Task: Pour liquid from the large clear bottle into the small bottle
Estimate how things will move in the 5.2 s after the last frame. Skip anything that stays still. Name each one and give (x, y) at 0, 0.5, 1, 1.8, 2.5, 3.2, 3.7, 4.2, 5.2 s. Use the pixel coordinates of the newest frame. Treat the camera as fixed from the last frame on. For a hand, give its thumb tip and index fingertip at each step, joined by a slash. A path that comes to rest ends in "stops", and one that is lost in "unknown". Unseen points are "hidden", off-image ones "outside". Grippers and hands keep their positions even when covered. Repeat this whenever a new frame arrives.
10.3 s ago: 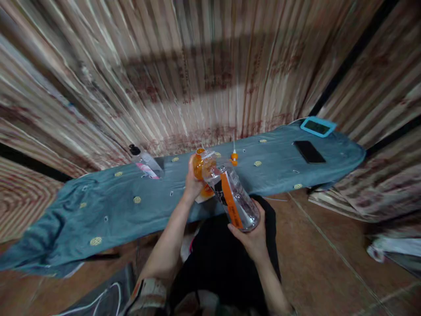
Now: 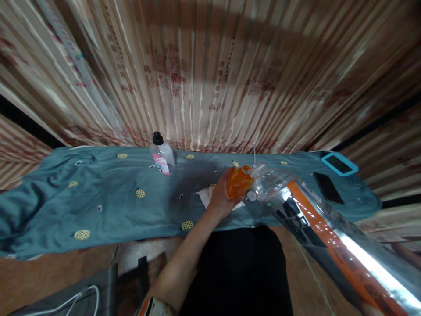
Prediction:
large clear bottle with orange and black label: hidden hidden (324, 238) (280, 221) (273, 216) (264, 215) (209, 205) (184, 186) (171, 183)
small translucent orange bottle: (239, 183) (238, 183) (238, 183) (231, 182) (231, 188) stops
left hand: (246, 197)/(234, 169) (248, 197)/(234, 169) (244, 198)/(234, 167) (238, 198)/(232, 165) (231, 179)/(228, 160) (224, 194)/(216, 168) (223, 225)/(206, 204) (194, 197)/(176, 185) (181, 206)/(151, 190)

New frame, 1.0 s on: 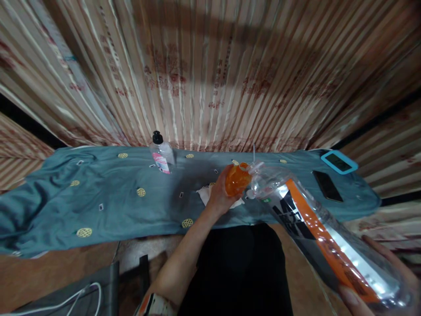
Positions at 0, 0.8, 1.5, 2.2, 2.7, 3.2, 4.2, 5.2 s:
large clear bottle with orange and black label: (320, 233) (278, 219) (272, 213) (263, 212) (208, 203) (183, 185) (171, 182) (171, 182)
orange pump head with tube: hidden (257, 174) (257, 174) (257, 174) (257, 174) (257, 174) (252, 172) (383, 218)
left hand: (243, 196)/(233, 166) (237, 196)/(231, 163) (229, 177)/(227, 158) (222, 191)/(215, 167) (221, 222)/(205, 202) (193, 195)/(176, 184) (180, 204)/(151, 189) (239, 190)/(228, 169)
right hand: (331, 275)/(373, 243) (285, 254)/(291, 229) (285, 245)/(265, 222) (278, 247)/(258, 220) (225, 225)/(216, 212) (201, 220)/(202, 205) (249, 166)/(254, 166) (377, 225)/(351, 205)

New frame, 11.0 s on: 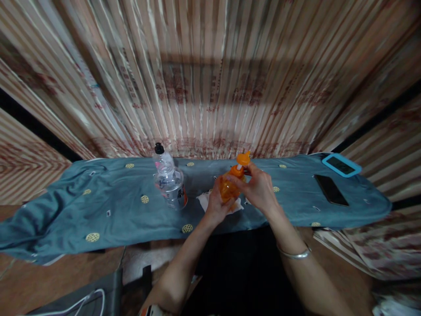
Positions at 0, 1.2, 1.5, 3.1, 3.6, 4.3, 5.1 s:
small translucent orange bottle: (230, 187) (230, 187) (230, 186) (229, 183) (220, 183) (222, 185) (223, 185)
orange pump head with tube: (241, 162) (241, 162) (241, 162) (237, 160) (227, 156) (230, 159) (231, 162)
white paper tissue: (207, 202) (207, 202) (207, 202) (207, 202) (222, 211) (241, 173) (242, 187)
left hand: (237, 196)/(225, 177) (237, 195)/(225, 176) (237, 196)/(225, 177) (237, 194)/(225, 175) (229, 191)/(216, 174) (233, 193)/(221, 176) (232, 195)/(220, 177)
right hand: (230, 175)/(235, 167) (230, 175)/(233, 169) (229, 175)/(230, 168) (237, 195)/(240, 190) (226, 197)/(230, 192) (232, 179)/(232, 168) (231, 197)/(236, 181)

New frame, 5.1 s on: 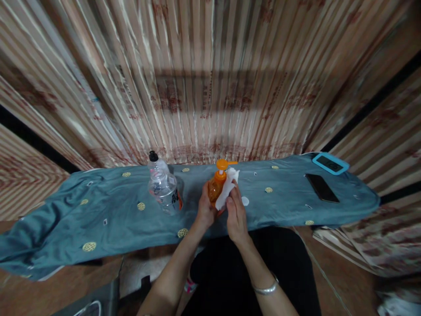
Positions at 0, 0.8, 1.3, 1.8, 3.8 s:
small translucent orange bottle: (216, 189) (218, 206) (219, 206) (219, 205) (222, 192)
orange pump head with tube: (222, 166) (220, 161) (222, 161) (223, 163) (232, 169)
white paper tissue: (227, 188) (215, 185) (216, 184) (217, 186) (233, 186)
left hand: (225, 198)/(213, 181) (218, 200)/(218, 184) (221, 200)/(220, 186) (224, 200)/(219, 187) (226, 208)/(219, 189)
right hand: (222, 199)/(227, 184) (210, 172)/(218, 166) (212, 173)/(218, 168) (212, 175)/(216, 170) (228, 183)/(228, 177)

